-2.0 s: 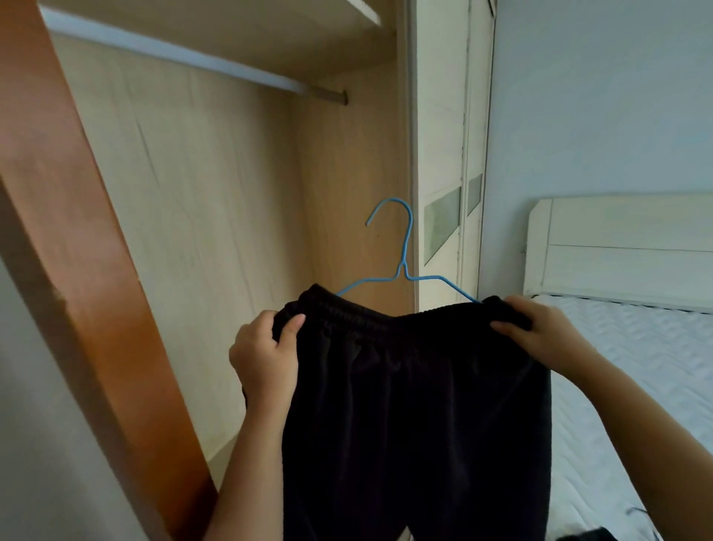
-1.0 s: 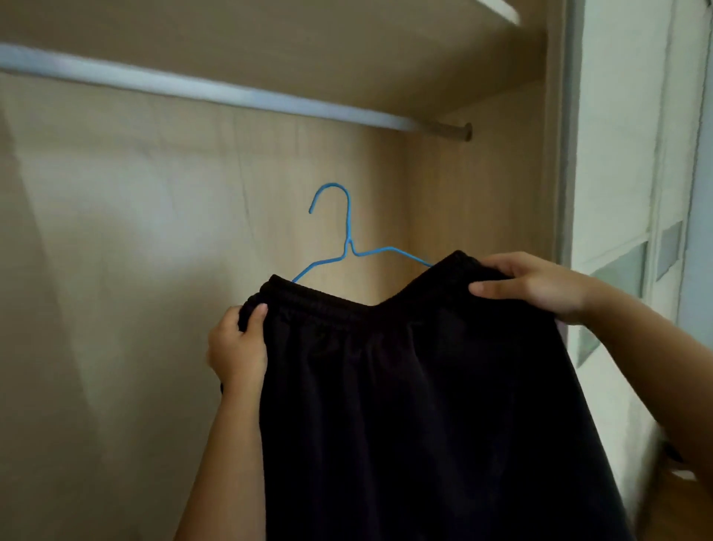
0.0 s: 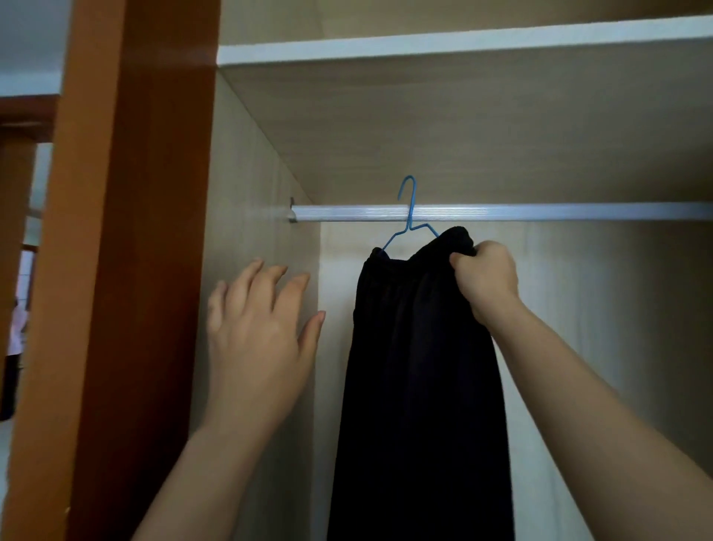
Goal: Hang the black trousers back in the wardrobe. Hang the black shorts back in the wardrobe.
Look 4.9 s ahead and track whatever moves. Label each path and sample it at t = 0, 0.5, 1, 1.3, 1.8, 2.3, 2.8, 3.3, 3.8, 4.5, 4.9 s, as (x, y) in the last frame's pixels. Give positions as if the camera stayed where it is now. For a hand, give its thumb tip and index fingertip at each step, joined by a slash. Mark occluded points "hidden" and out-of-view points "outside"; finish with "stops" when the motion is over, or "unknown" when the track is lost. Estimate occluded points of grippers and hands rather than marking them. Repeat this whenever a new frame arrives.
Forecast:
black trousers on a blue hanger: (421, 402) (373, 412) (362, 439) (376, 472) stops
left hand: (315, 314)/(294, 284) (281, 315)/(263, 280) (292, 338)/(279, 304) (339, 525)/(344, 477) outside unknown
right hand: (458, 255)/(464, 268) (402, 296)/(406, 310) (377, 336)/(383, 329) (401, 480)/(405, 470) outside unknown

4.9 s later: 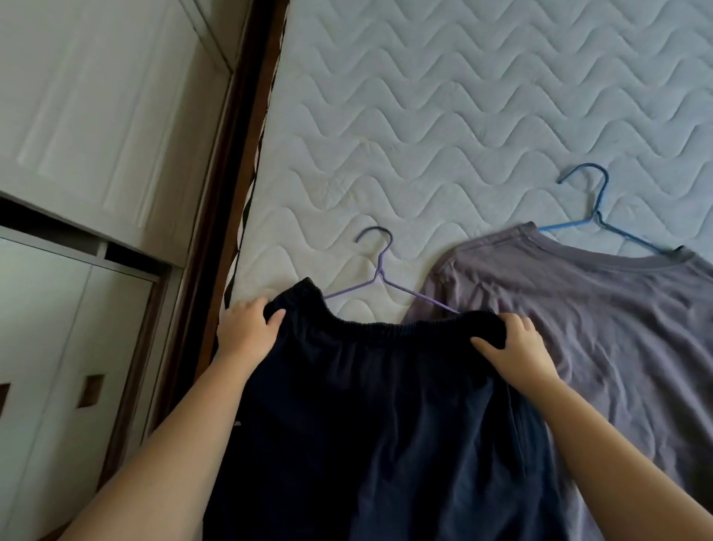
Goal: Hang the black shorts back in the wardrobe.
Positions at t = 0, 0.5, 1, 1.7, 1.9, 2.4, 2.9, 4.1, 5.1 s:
black printed shorts on a purple hanger: (379, 429) (381, 527) outside hidden hidden hidden hidden hidden hidden
left hand: (278, 306)/(262, 301) (265, 446)/(240, 429) outside unknown
right hand: (473, 338)/(498, 316) (519, 449)/(536, 440) outside unknown

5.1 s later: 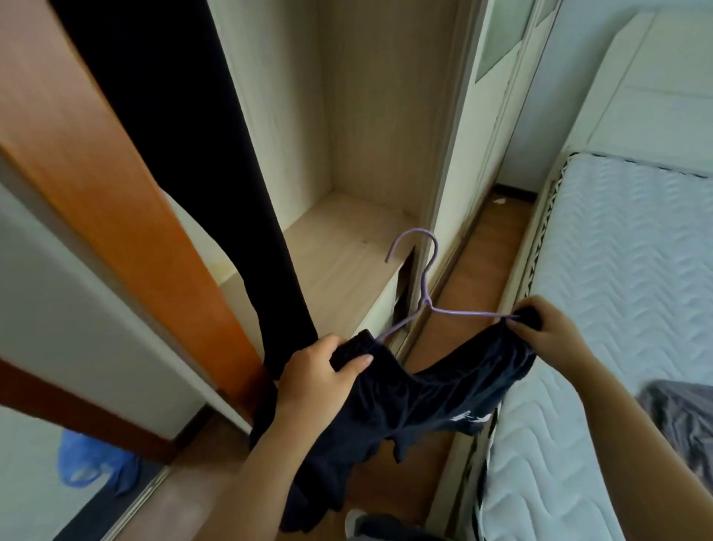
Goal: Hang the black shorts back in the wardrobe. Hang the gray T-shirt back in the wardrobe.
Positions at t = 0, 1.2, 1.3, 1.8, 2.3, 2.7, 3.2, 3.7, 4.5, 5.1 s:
black printed shorts on a purple hanger: (384, 407) (463, 233) (464, 196) (416, 76) outside outside (208, 4) (253, 39) (275, 165) hidden
left hand: (369, 349)/(355, 351) (401, 123)/(388, 124) (393, 84)/(381, 87) outside outside outside outside (232, 59)/outside (384, 430)/(386, 414) outside
right hand: (507, 323)/(513, 317) (541, 145)/(544, 158) (535, 107)/(542, 124) outside outside outside outside (294, 29)/(294, 7) (519, 499)/(525, 482) outside

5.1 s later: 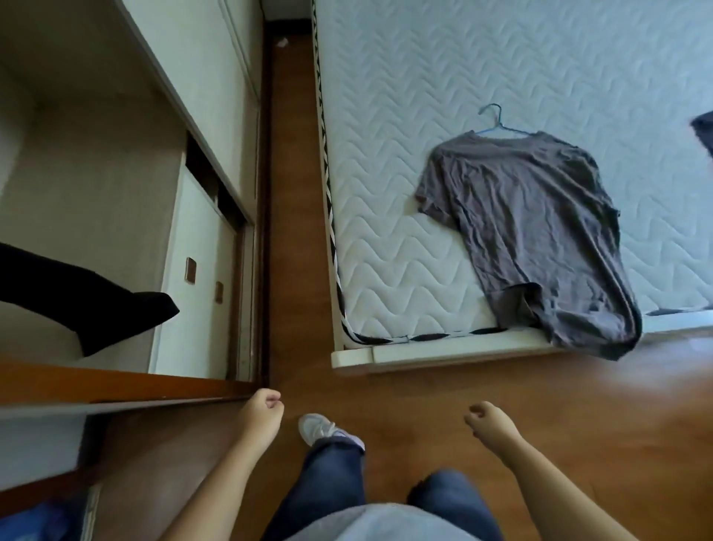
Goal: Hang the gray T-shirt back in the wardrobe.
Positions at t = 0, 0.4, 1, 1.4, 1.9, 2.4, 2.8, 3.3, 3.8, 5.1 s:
gray T-shirt on a blue hanger: (535, 229) (535, 229) (535, 229) (535, 229) (535, 229) (504, 201) (521, 218) (586, 266) (637, 235) outside
left hand: (278, 402)/(281, 397) (437, 423)/(443, 421) (536, 297)/(551, 299) (531, 230)/(527, 230) (462, 167)/(453, 163) (444, 152)/(435, 154) (467, 169)/(459, 173) (518, 219)/(508, 222) (545, 237)/(537, 239) outside
right hand: (465, 417)/(469, 411) (652, 511)/(643, 500) outside (675, 248)/(675, 243) (574, 151)/(572, 147) (563, 151)/(564, 149) (595, 173)/(596, 172) (684, 214)/(694, 206) outside (312, 346)/(300, 345)

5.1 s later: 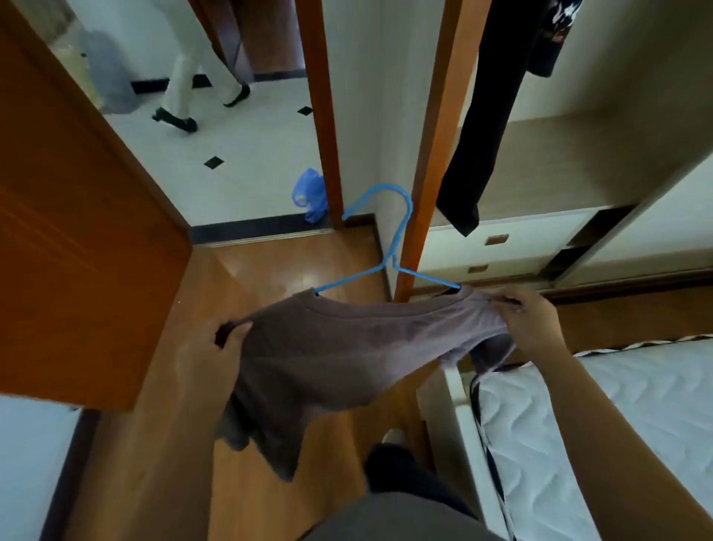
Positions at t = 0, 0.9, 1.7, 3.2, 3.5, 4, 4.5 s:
gray T-shirt on a blue hanger: (351, 357) (522, 290) (681, 174) outside outside outside outside
left hand: (245, 320)/(242, 323) (502, 161)/(496, 164) outside outside outside outside outside
right hand: (500, 301)/(495, 295) (702, 272)/(703, 273) outside outside outside outside outside

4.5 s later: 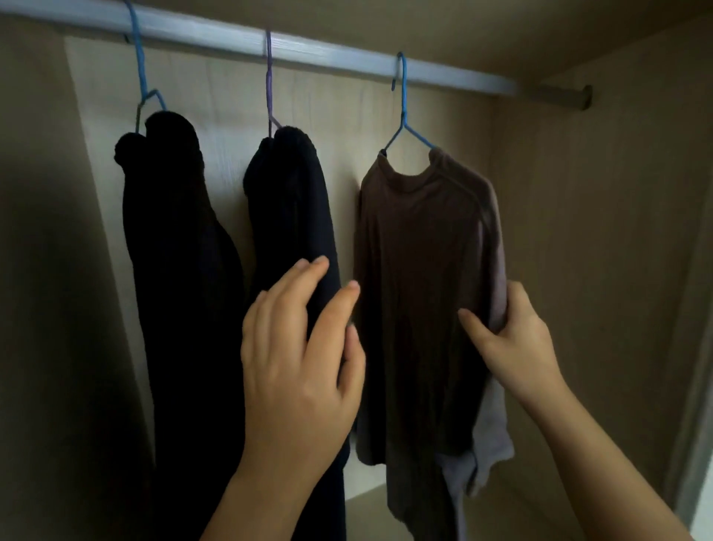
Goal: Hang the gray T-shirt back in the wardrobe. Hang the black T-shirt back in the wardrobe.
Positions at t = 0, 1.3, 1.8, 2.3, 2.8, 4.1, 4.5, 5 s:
gray T-shirt on a blue hanger: (429, 335) outside outside hidden hidden hidden hidden hidden
left hand: (345, 322)/(348, 279) outside unknown

